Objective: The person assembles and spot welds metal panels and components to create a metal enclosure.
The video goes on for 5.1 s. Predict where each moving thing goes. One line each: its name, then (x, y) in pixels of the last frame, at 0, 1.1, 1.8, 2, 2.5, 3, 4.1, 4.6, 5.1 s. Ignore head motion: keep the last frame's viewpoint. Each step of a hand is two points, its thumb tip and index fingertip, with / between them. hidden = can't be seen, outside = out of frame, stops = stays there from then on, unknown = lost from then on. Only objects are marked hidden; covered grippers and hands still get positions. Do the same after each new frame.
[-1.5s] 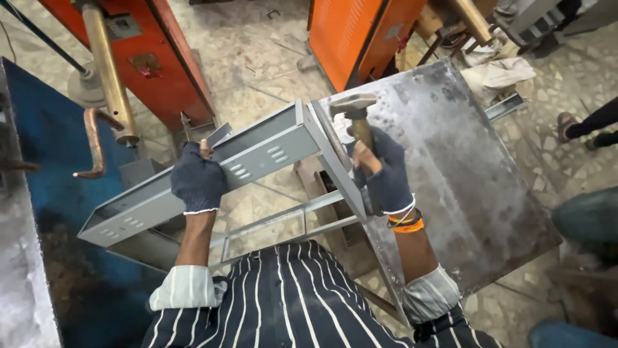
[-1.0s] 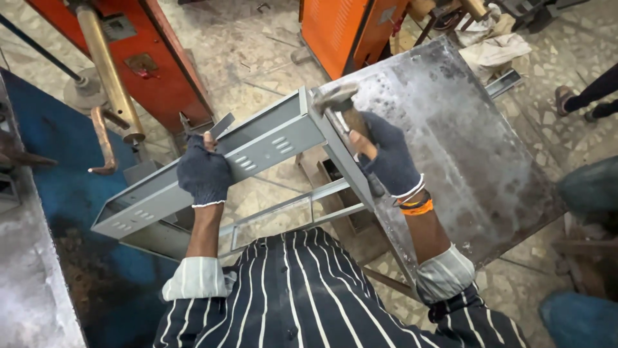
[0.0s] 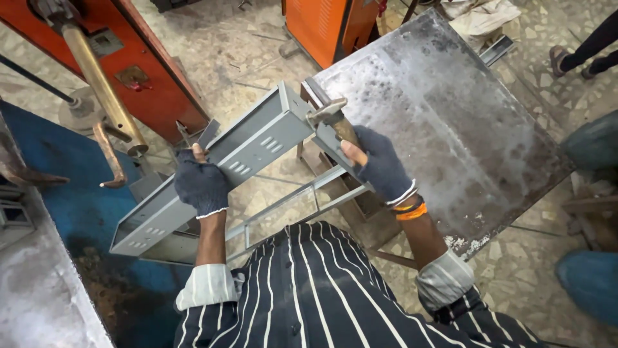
grey sheet-metal enclosure frame: (241, 172) (238, 185) (233, 200) (231, 199) (233, 199) (214, 208) (154, 252) (163, 248) (182, 260)
wooden-handled hammer: (343, 130) (332, 101) (368, 92) (346, 99) (344, 105) (343, 111) stops
small flat metal strip: (208, 134) (214, 146) (205, 165) (203, 166) (210, 163) (220, 157) (172, 201) outside (97, 260)
left hand: (193, 143)/(202, 153) (203, 157)/(207, 167) (194, 176)/(200, 184) (191, 177)/(197, 185) (202, 180)/(205, 185) (212, 174)/(215, 178) (173, 225)/(166, 220) outside (79, 278)/(101, 287)
right hand: (343, 146)/(341, 141) (322, 115)/(311, 96) (371, 105)/(362, 90) (361, 132)/(344, 104) (290, 102)/(279, 68) (237, 198)/(237, 194) (216, 244)/(205, 230) (217, 231)/(217, 214) (247, 218)/(243, 208)

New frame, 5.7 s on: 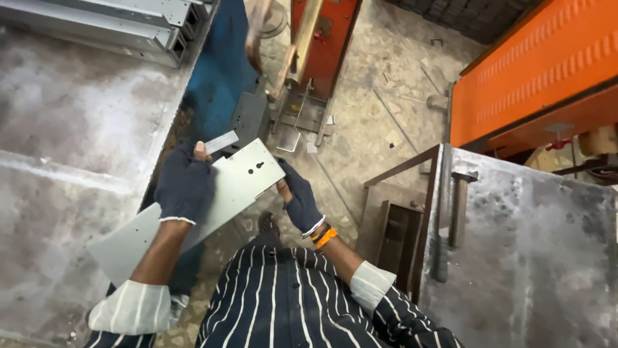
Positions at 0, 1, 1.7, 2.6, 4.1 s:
grey sheet-metal enclosure frame: (208, 203) (210, 126) (208, 134) (218, 123) (214, 123)
small flat metal strip: (221, 142) (225, 53) (229, 106) (295, 80) (288, 73)
left hand: (202, 142)/(206, 160) (206, 47)/(210, 74) (209, 106)/(214, 115) (233, 90)/(233, 64) (234, 88)/(235, 67)
right hand: (279, 179)/(279, 161) (249, 113)/(291, 74) (255, 126)/(274, 107) (303, 92)/(302, 78) (263, 89)/(290, 63)

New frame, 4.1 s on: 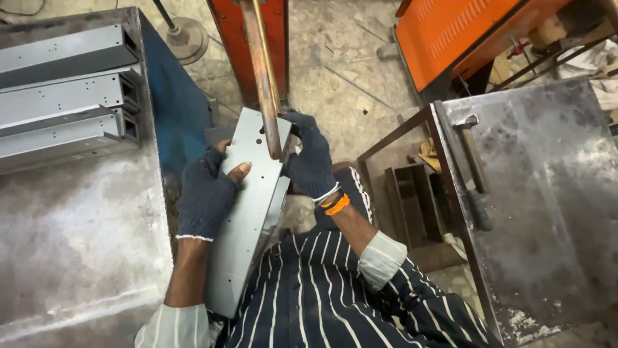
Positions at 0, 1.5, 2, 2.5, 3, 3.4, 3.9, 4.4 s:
grey sheet-metal enclosure frame: (243, 208) (244, 217) (245, 218) (247, 220) (246, 220) (246, 220) (243, 215) (239, 214)
small flat metal strip: (288, 124) (287, 138) (290, 136) (290, 137) hidden hidden hidden hidden
left hand: (247, 165)/(233, 142) (244, 180)/(225, 155) (248, 178)/(233, 154) (248, 179)/(233, 156) (248, 182)/(230, 159) (248, 179)/(233, 156) (246, 175)/(233, 151) (244, 177)/(233, 155)
right hand: (270, 149)/(287, 114) (288, 143)/(282, 132) (287, 139)/(282, 129) (286, 138)/(281, 130) (280, 170)/(283, 130) (270, 177)/(284, 131) (269, 167)/(284, 128) (270, 169)/(286, 127)

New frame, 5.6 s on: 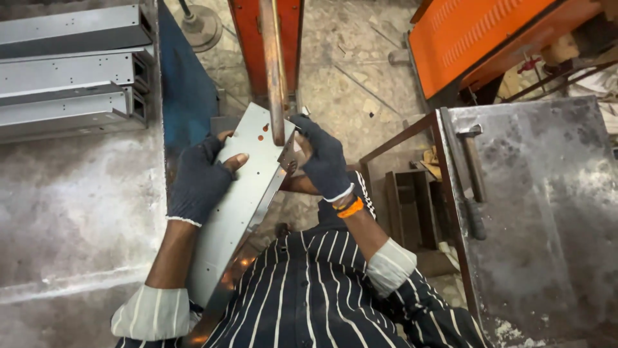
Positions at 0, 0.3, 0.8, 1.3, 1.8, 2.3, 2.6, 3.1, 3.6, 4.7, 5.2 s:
grey sheet-metal enclosure frame: (241, 201) (246, 206) (257, 194) (245, 202) (267, 214) (250, 211) (246, 208) (251, 207) (253, 206) (245, 209) (256, 206)
wooden-handled hammer: (474, 161) (474, 161) (474, 161) (475, 146) (429, 150) (315, 166) (307, 174) (313, 170) (320, 164) (456, 143) (474, 151)
small flat metal strip: (293, 126) (313, 123) (462, 157) (465, 168) (470, 182) stops
left hand: (246, 158)/(239, 136) (250, 160)/(239, 136) (249, 159)/(234, 140) (229, 169)/(206, 156) (254, 167)/(238, 142) (253, 160)/(240, 136) (253, 160)/(244, 136) (258, 159)/(249, 137) (261, 158)/(248, 137) (236, 160)/(224, 142) (236, 155)/(226, 152)
right hand: (297, 136)/(295, 118) (329, 132)/(328, 128) (464, 163)/(458, 164) (469, 156)/(478, 155) (407, 157)/(406, 165) (309, 169)/(307, 173) (306, 173)/(299, 179) (310, 171)/(304, 176) (313, 167)/(311, 167) (437, 156)/(450, 144) (460, 163)/(470, 162)

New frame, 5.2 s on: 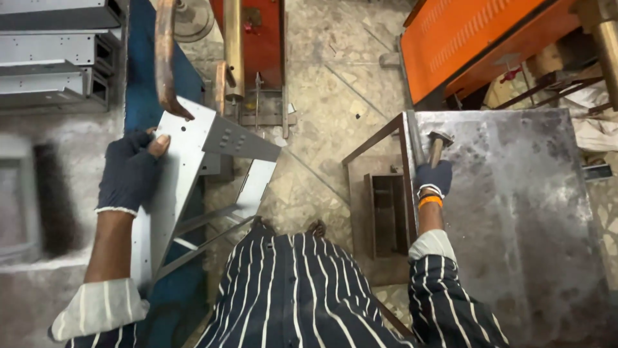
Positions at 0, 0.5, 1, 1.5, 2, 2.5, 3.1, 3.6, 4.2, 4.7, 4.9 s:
grey sheet-metal enclosure frame: (188, 193) (181, 194) (156, 192) (169, 190) (173, 185) (149, 182) (121, 152) (126, 159) (127, 165) (137, 167) (133, 174)
wooden-handled hammer: (436, 155) (303, 137) (274, 127) (405, 124) (432, 144) (435, 158) stops
left hand: (165, 138)/(160, 135) (170, 138)/(166, 142) (158, 138)/(155, 140) (162, 139)/(153, 147) (161, 134)/(158, 141) (152, 124)/(142, 146) (167, 104)/(138, 121) (169, 114)/(150, 125) (170, 119)/(151, 131) (172, 110)/(160, 123) (172, 118)/(157, 134)
right hand: (424, 166)/(434, 166) (317, 151)/(312, 140) (286, 151)/(278, 137) (387, 140)/(393, 132) (401, 158)/(425, 152) (202, 165)/(225, 121) (211, 175)/(224, 133) (220, 178)/(229, 140) (224, 177)/(231, 142) (260, 189)/(270, 155) (300, 220)/(299, 210)

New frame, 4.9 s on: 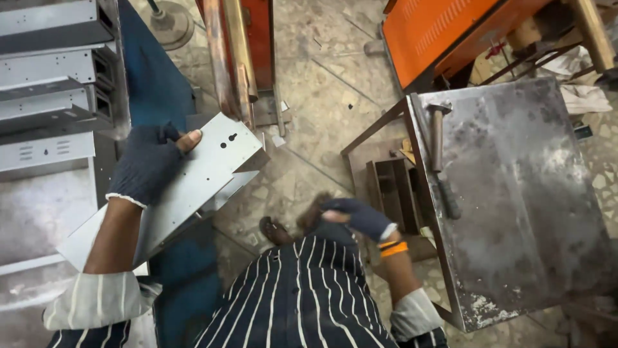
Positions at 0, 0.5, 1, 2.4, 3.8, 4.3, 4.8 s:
grey sheet-metal enclosure frame: (174, 193) (245, 249) (338, 265) outside outside stops
left hand: (200, 135)/(186, 153) (265, 188)/(247, 205) (307, 209)/(303, 224) (452, 175)/(448, 166) (454, 147)/(450, 143) (333, 169)/(328, 177) (207, 194)/(209, 197)
right hand: (327, 217)/(322, 209) (312, 226)/(323, 183) (366, 226)/(378, 212) (600, 146)/outside (544, 125)/(563, 108) (373, 157)/(374, 145) (265, 198)/(267, 192)

